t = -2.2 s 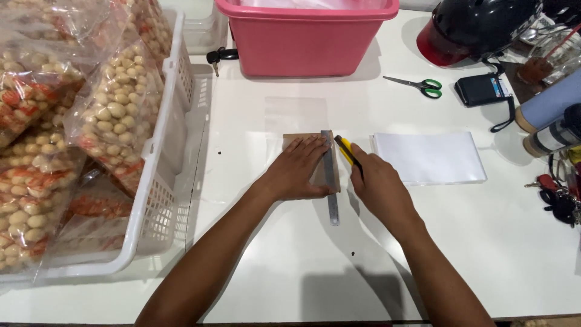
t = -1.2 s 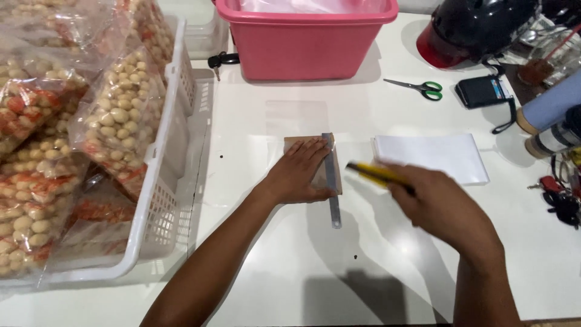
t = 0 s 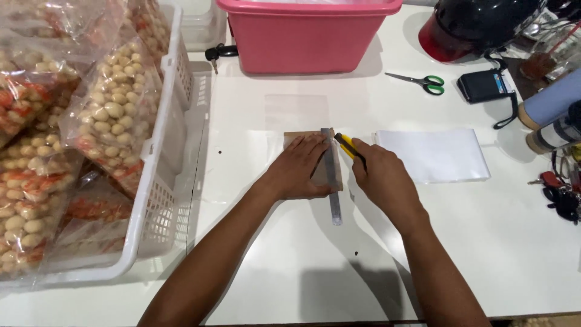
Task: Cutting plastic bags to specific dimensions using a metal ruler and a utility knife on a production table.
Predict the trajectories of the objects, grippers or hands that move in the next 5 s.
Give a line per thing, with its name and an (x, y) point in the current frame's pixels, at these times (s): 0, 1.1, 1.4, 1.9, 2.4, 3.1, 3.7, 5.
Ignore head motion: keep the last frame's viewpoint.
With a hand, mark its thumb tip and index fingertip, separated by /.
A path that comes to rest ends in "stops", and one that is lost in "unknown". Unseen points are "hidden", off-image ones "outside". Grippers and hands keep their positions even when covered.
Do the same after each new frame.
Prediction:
yellow utility knife: (350, 148) (344, 145) (357, 124) (350, 131) (341, 147) (343, 154) (347, 146) (349, 147)
right hand: (359, 160)/(355, 145) (352, 157)/(350, 141) (362, 149)/(349, 131) (356, 150)/(352, 127) (346, 161)/(346, 143) (350, 167)/(348, 159) (357, 159)/(355, 142) (358, 160)/(357, 143)

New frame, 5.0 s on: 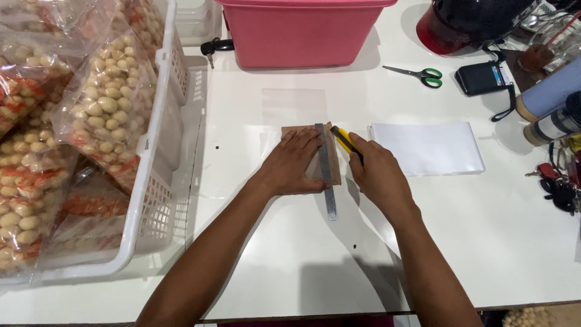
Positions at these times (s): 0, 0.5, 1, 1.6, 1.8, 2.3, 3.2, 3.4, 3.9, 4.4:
yellow utility knife: (346, 142) (356, 169) (363, 127) (372, 102) (377, 103) (386, 101) (358, 137) (348, 170) (346, 182) (342, 178)
stack of whitish plastic bags: (427, 148) (427, 148) (427, 148) (435, 145) (440, 147) (442, 145) (427, 151) stops
left hand: (331, 187)/(322, 141) (331, 188)/(322, 142) (331, 188)/(322, 137) (330, 186)/(322, 134) (328, 185)/(319, 134) (327, 185)/(318, 134) (330, 183)/(317, 133) (330, 182)/(317, 131) (333, 181)/(336, 145) (331, 181)/(336, 149)
right hand: (355, 155)/(354, 137) (368, 183)/(363, 162) (366, 159)/(353, 135) (346, 135)/(363, 115) (349, 134)/(369, 115) (351, 132)/(375, 114) (367, 159)/(365, 120) (358, 189)/(351, 163) (355, 202)/(350, 179) (352, 200)/(347, 178)

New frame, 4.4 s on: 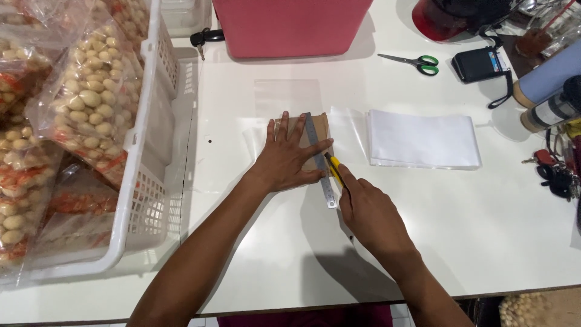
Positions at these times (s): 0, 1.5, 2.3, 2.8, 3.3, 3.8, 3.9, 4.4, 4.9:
yellow utility knife: (337, 169) (350, 162) (345, 178) (346, 166) (345, 169) (340, 169) stops
right hand: (347, 191)/(342, 169) (362, 182)/(354, 163) (360, 192)/(351, 173) (362, 182)/(353, 163) (359, 185)/(352, 167) (350, 182)/(343, 166) (355, 186)/(345, 172) stops

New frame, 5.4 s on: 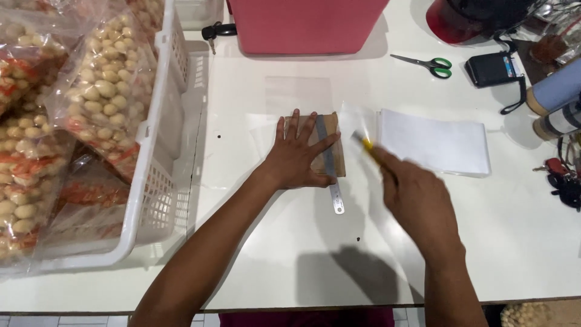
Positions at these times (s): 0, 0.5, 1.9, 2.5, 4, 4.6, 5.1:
yellow utility knife: (370, 149) (391, 97) (383, 102) stops
clear plastic bag: (308, 145) (306, 146) (321, 137) (321, 133) (326, 129) (324, 135) (330, 134)
stack of whitish plastic bags: (434, 143) (442, 144) (452, 139) stops
left hand: (336, 181)/(336, 137) (335, 182)/(332, 125) (335, 140)/(344, 109) (309, 128)/(306, 113) (299, 120)/(308, 118) (308, 129)/(304, 124) (304, 126)/(307, 125)
right hand: (385, 173)/(374, 153) (347, 147)/(379, 109) (329, 148)/(333, 131) (349, 124)/(346, 130) (359, 122)/(362, 124) (359, 128)/(349, 132) (371, 129)/(361, 122)

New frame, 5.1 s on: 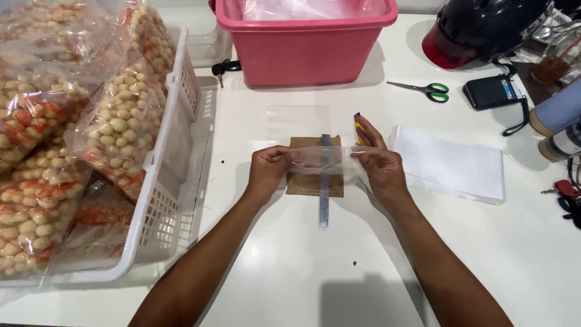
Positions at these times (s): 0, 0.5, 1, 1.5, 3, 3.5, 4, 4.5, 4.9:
clear plastic bag: (321, 161) (315, 167) (319, 168) (320, 165) (310, 144) (308, 152) (318, 170) (329, 217) (321, 189)
left hand: (298, 153)/(302, 152) (308, 167)/(304, 163) (319, 177)/(321, 168) (319, 185)/(317, 156) (292, 152)/(294, 150) (301, 159)/(302, 157) (312, 164)/(314, 156) (326, 183)/(331, 187) (307, 162)/(312, 167)
right hand: (357, 157)/(349, 150) (340, 174)/(336, 167) (345, 165)/(337, 157) (347, 152)/(344, 149) (319, 182)/(331, 150) (351, 152)/(350, 148) (342, 165)/(343, 156) (329, 192)/(326, 181) (353, 177)/(350, 168)

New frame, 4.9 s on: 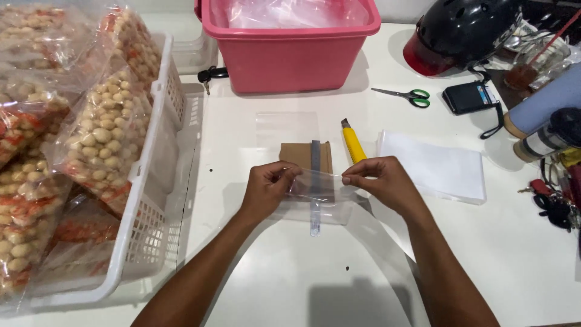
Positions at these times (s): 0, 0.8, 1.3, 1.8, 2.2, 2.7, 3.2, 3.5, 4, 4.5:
clear plastic bag: (314, 195) (309, 4) (287, 8) hidden hidden hidden hidden hidden hidden hidden
left hand: (299, 169)/(304, 173) (295, 178)/(297, 174) (300, 183)/(298, 163) (303, 188)/(294, 155) (300, 184)/(286, 150) (270, 159)/(274, 146) (269, 160)/(276, 146) (266, 161)/(273, 146) (259, 161)/(265, 146) (261, 160)/(266, 146)
right hand: (345, 183)/(342, 173) outside (309, 78)/(304, 53) (351, 183)/(356, 145) (325, 189)/(325, 163) (322, 191)/(321, 166) (322, 191)/(322, 167) (322, 192)/(322, 167) stops

